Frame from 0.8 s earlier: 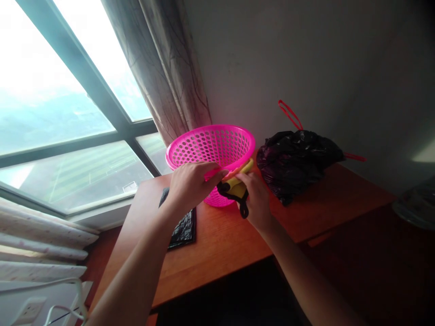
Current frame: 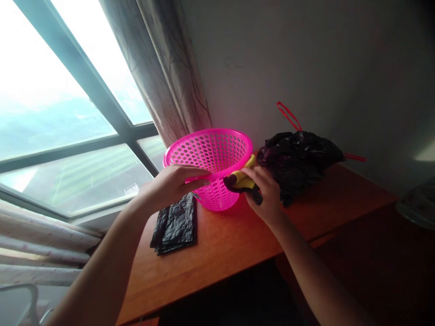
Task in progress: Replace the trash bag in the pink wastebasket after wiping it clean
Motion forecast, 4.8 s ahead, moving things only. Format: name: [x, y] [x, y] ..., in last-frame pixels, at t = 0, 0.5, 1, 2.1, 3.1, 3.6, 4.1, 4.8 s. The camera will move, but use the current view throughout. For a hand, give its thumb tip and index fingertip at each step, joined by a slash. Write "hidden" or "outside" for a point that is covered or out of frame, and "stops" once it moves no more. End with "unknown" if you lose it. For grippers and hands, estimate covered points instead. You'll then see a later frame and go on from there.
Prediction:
pink perforated wastebasket: [211, 168] [210, 169] [218, 172] [215, 160] [214, 160] [217, 162] [220, 166] [224, 168]
yellow and black cleaning cloth: [243, 179] [234, 205] [249, 194] [260, 183] [249, 167] [247, 186] [252, 185] [266, 164]
left hand: [208, 183]/[214, 176] [193, 189]/[203, 181] [182, 181]/[196, 181] [239, 166]/[243, 160] [236, 168]/[241, 162] [232, 177]/[241, 169] [224, 185]/[236, 177] [205, 189]/[218, 186]
right hand: [247, 186]/[239, 171] [245, 211]/[232, 201] [254, 200]/[246, 187] [266, 186]/[265, 179] [249, 166]/[254, 153] [247, 187]/[246, 181] [252, 184]/[251, 176] [267, 158]/[265, 148]

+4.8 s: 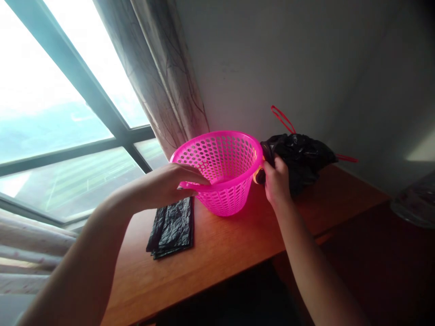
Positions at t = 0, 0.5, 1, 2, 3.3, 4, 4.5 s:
pink perforated wastebasket: [220, 171] [215, 171] [213, 172] [210, 170] [211, 171] [206, 166] [205, 168]
yellow and black cleaning cloth: [262, 167] [246, 198] [251, 174] [253, 168] [244, 187] [232, 207] [238, 181]
left hand: [201, 192]/[214, 188] [177, 181]/[188, 179] [214, 164]/[224, 159] [237, 184]/[244, 175] [177, 182]/[196, 180] [236, 170]/[238, 162] [226, 179]/[233, 170]
right hand: [262, 161]/[260, 151] [244, 199]/[244, 195] [250, 173]/[253, 161] [253, 164]/[249, 157] [245, 184]/[248, 175] [230, 207]/[231, 198] [243, 177]/[246, 167]

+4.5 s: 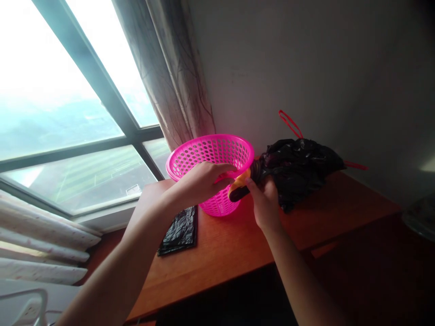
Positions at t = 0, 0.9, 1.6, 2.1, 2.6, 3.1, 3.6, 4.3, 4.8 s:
yellow and black cleaning cloth: [243, 183] [243, 194] [247, 195] [244, 207] [243, 206] [242, 191] [240, 194] [239, 199] [243, 193]
left hand: [232, 180]/[239, 172] [231, 181]/[239, 173] [211, 188]/[222, 184] [203, 186]/[214, 185] [196, 185]/[207, 184] [173, 180]/[191, 179] [216, 174]/[225, 160] [245, 172]/[242, 167] [245, 173]/[244, 165]
right hand: [249, 179]/[252, 170] [244, 192]/[247, 183] [252, 190]/[255, 181] [245, 202]/[249, 194] [247, 200]/[248, 192] [245, 188]/[250, 176] unknown

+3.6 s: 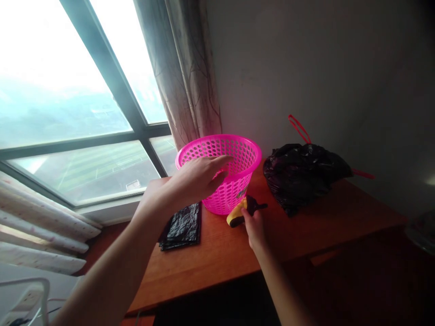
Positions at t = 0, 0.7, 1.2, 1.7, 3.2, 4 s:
left hand: [227, 173]/[235, 160] [254, 172]/[251, 168] [254, 173]/[253, 166] [248, 176]/[252, 171] [215, 186]/[227, 183] [188, 176]/[206, 179]

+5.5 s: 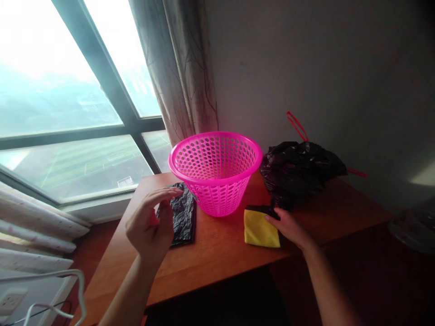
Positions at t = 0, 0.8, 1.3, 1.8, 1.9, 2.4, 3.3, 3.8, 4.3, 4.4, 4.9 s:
yellow and black cleaning cloth: [262, 226] [258, 210] [265, 211] stops
empty black trash bag: [181, 215] [181, 215] [181, 215] [181, 215] [181, 215] [181, 215] [172, 217] [152, 242] [124, 266] [121, 261] [133, 260]
left hand: [171, 202]/[176, 195] [198, 236]/[208, 233] [198, 240]/[209, 234] [196, 234]/[201, 224] [200, 225]/[190, 212] [223, 204]/[190, 188] [163, 220]/[153, 210] [151, 234]/[146, 221] [136, 244]/[135, 231] [143, 247]/[144, 233] [138, 248]/[147, 240]
right hand: [266, 216]/[264, 216] [263, 210]/[257, 203] [225, 232]/[229, 243] [226, 233]/[229, 244] [225, 232]/[229, 244] [226, 232]/[229, 243] [225, 233]/[230, 244] [208, 240]/[199, 220] [163, 207]/[160, 205] [154, 197]/[153, 194] [157, 244]/[153, 226]

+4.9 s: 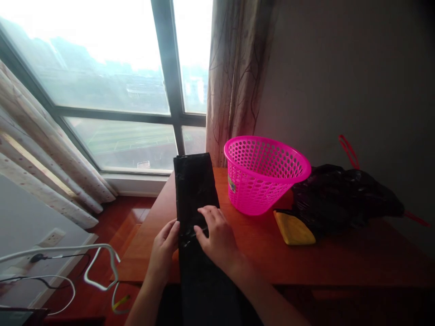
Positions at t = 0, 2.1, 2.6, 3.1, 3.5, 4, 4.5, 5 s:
empty black trash bag: [200, 231] [299, 191] [286, 215] [274, 212] stops
left hand: [182, 224]/[185, 220] [185, 137]/[187, 137] [221, 190]/[235, 190] [230, 206]/[237, 207] [234, 215]/[240, 215] [237, 215]/[237, 207] [224, 213]/[226, 206] [236, 227]/[236, 219]
right hand: [199, 225]/[197, 208] [298, 117]/[289, 117] [305, 159]/[297, 155] [308, 168]/[300, 164] [315, 167]/[309, 164] [319, 166]/[314, 163] [325, 165]/[320, 164] [323, 167]/[317, 165]

